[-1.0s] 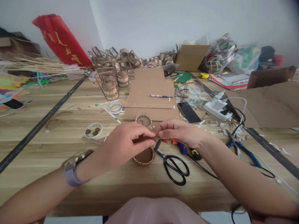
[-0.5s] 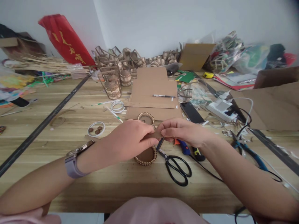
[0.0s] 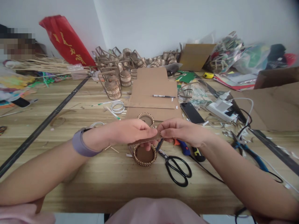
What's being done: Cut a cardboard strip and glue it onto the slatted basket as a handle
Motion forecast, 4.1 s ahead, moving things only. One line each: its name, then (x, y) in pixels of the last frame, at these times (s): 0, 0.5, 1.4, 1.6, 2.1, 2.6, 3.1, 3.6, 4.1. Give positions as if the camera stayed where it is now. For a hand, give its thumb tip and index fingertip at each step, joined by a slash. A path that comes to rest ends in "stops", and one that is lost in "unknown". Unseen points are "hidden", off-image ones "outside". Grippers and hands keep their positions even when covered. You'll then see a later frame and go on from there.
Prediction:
left hand: (163, 139)/(153, 148) (165, 137)/(155, 148) (169, 139)/(154, 148) (175, 140)/(154, 147) (171, 139)/(153, 147) (173, 142)/(155, 149) (166, 139)/(149, 148) (139, 139)/(137, 150) (134, 142)/(135, 152)
right hand: (159, 136)/(162, 141) (160, 135)/(160, 140) (159, 136)/(163, 140) (160, 136)/(163, 139) (160, 132)/(158, 132) (159, 132)/(161, 138) (156, 133)/(157, 140) (164, 130)/(159, 139) (162, 133)/(162, 141)

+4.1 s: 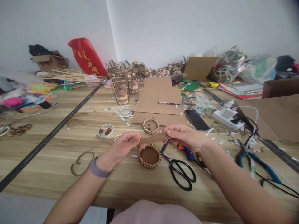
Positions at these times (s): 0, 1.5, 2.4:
left hand: (142, 136)/(141, 148) (175, 138)/(161, 148) (177, 140)/(161, 146)
right hand: (166, 132)/(166, 141) (171, 140)/(168, 140) (167, 141)/(167, 139)

